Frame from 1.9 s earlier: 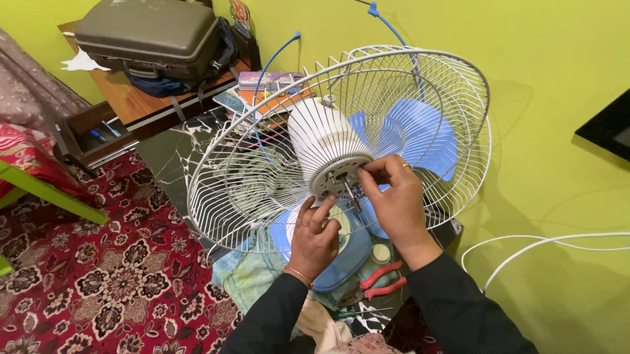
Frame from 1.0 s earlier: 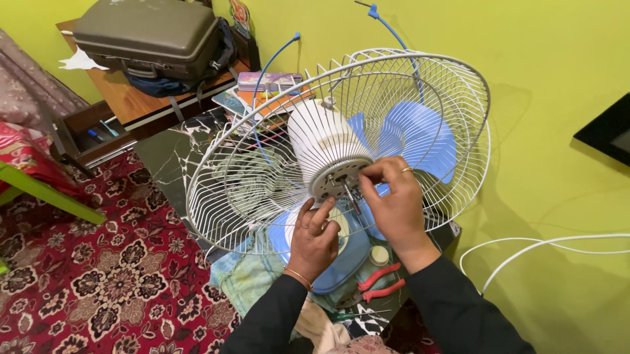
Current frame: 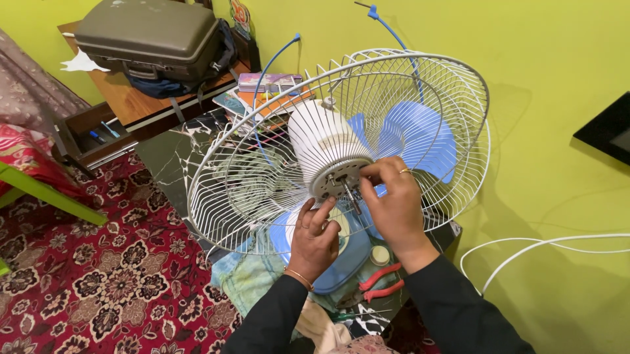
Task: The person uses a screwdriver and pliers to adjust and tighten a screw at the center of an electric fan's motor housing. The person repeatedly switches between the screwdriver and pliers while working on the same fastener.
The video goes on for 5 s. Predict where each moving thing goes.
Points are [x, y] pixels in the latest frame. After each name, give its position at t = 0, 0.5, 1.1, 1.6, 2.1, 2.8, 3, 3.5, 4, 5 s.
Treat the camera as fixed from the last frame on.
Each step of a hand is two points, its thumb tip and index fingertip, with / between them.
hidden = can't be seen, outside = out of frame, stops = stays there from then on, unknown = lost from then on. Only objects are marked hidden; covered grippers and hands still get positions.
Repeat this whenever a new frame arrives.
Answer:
right hand: [364, 179]/[366, 173] [366, 172]/[369, 170] [360, 184]/[368, 164] [365, 178]/[368, 174] [380, 169]/[374, 169] [374, 168]/[366, 184] [379, 169]/[356, 183] [383, 168]/[364, 182] [374, 173]/[361, 181] [368, 171]/[372, 181]

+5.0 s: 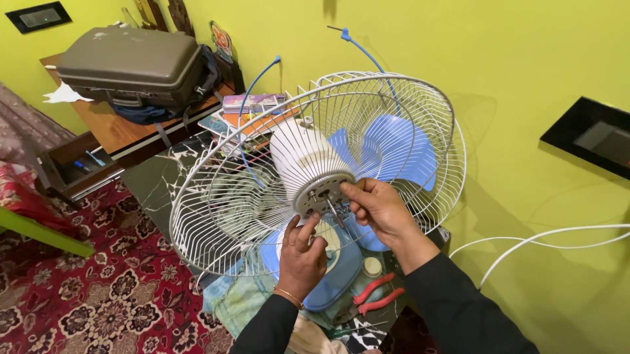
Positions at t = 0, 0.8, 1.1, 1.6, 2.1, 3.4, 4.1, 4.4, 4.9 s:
right hand: [348, 185]/[353, 194] [350, 183]/[347, 195] [359, 182]/[341, 192] [348, 185]/[353, 194] [358, 187]/[343, 194] [365, 182]/[351, 194] [356, 187]/[346, 195] [351, 187]/[352, 193] [360, 185]/[342, 193]

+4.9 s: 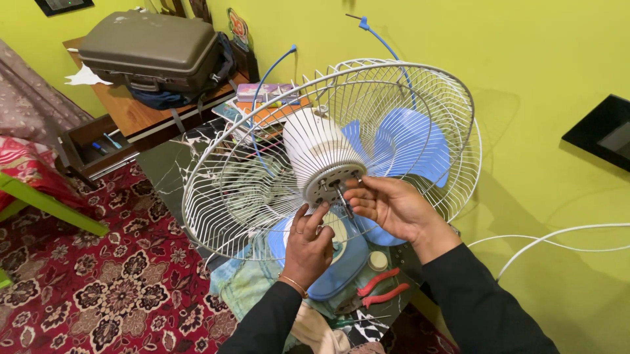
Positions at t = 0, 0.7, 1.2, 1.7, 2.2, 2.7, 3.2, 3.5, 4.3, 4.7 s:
small metal nut: hidden hidden hidden hidden [406, 260] [399, 256] [356, 181] [351, 181] stops
right hand: [371, 177]/[352, 185] [363, 182]/[362, 192] [392, 229]/[385, 230] [407, 259]/[406, 257] [402, 258]/[404, 257] [400, 256]/[398, 257] [358, 186]/[359, 178] [352, 186]/[358, 172] [349, 184]/[355, 174] [348, 182]/[354, 172]

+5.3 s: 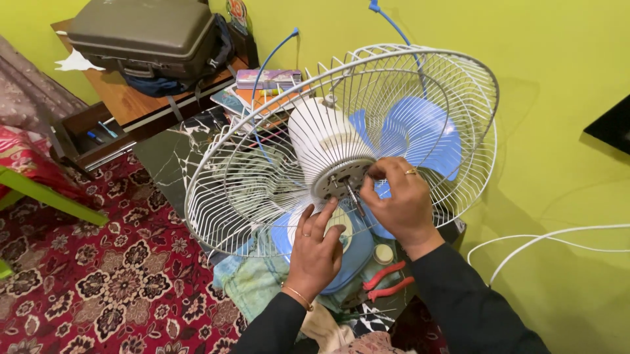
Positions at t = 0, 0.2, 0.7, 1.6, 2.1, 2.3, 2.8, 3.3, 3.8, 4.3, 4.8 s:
small metal nut: [367, 174] [363, 174] [362, 174] [356, 220] [359, 191] stops
left hand: [335, 241]/[339, 231] [338, 240]/[342, 229] [347, 253]/[352, 235] [337, 216]/[364, 214] [334, 213]/[347, 196] [335, 213]/[347, 193] [338, 212]/[352, 192] [334, 210]/[348, 193] [333, 214]/[351, 193] [338, 217]/[348, 197] [332, 216]/[350, 191]
right hand: [370, 176]/[375, 170] [361, 177]/[373, 168] [363, 177]/[373, 171] [356, 227]/[360, 214] [359, 197]/[361, 182] [361, 199]/[363, 183] [361, 198]/[362, 184] [359, 197]/[361, 184] [359, 198]/[361, 185] [358, 198]/[359, 184] [367, 195]/[363, 185]

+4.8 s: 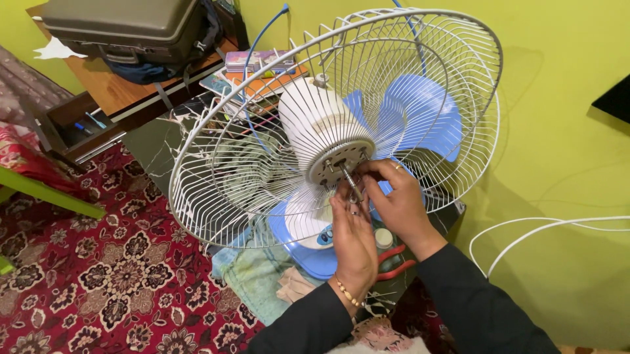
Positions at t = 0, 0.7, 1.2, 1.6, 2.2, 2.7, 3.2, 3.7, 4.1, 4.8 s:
left hand: [331, 201]/[349, 175] [328, 198]/[352, 175] [317, 208]/[338, 189] [318, 210]/[341, 195] [325, 211]/[350, 198] [323, 205]/[352, 194] [320, 203]/[350, 191] [318, 217]/[349, 208] [343, 233]/[366, 235] [355, 244]/[369, 246]
right hand: [367, 178]/[363, 168] [367, 175]/[365, 168] [346, 179]/[357, 169] [357, 180]/[361, 166] [359, 177]/[359, 167] [361, 180]/[361, 170] [366, 190]/[371, 180] [351, 236]/[351, 224] [384, 249]/[383, 242] [404, 242]/[404, 240]

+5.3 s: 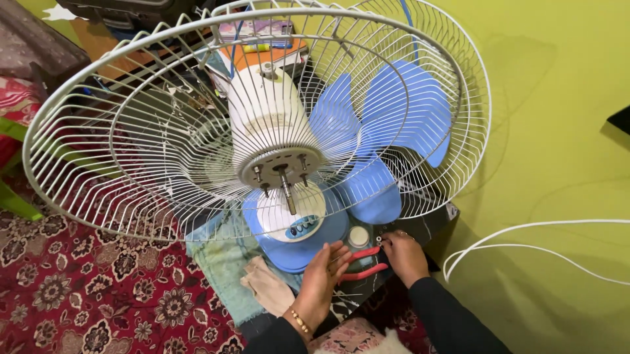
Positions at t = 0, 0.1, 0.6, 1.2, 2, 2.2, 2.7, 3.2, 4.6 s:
small metal nut: [379, 239] [381, 238] [319, 222] [284, 186] [284, 188] [287, 192] [288, 187] [287, 188] [281, 182]
left hand: [325, 245]/[342, 245] [325, 245]/[342, 246] [275, 235]/[277, 210] [259, 214]/[258, 187] [257, 209]/[256, 186] [258, 207]/[258, 185] [255, 207]/[256, 186] [257, 212]/[258, 192] [324, 251]/[329, 243]
right hand: [385, 242]/[384, 236] [387, 240]/[385, 234] [329, 239]/[325, 228] [277, 213]/[279, 178] [275, 205]/[279, 179] [272, 208]/[278, 179] [279, 198]/[279, 184] [277, 202]/[282, 184] [385, 235]/[387, 231]

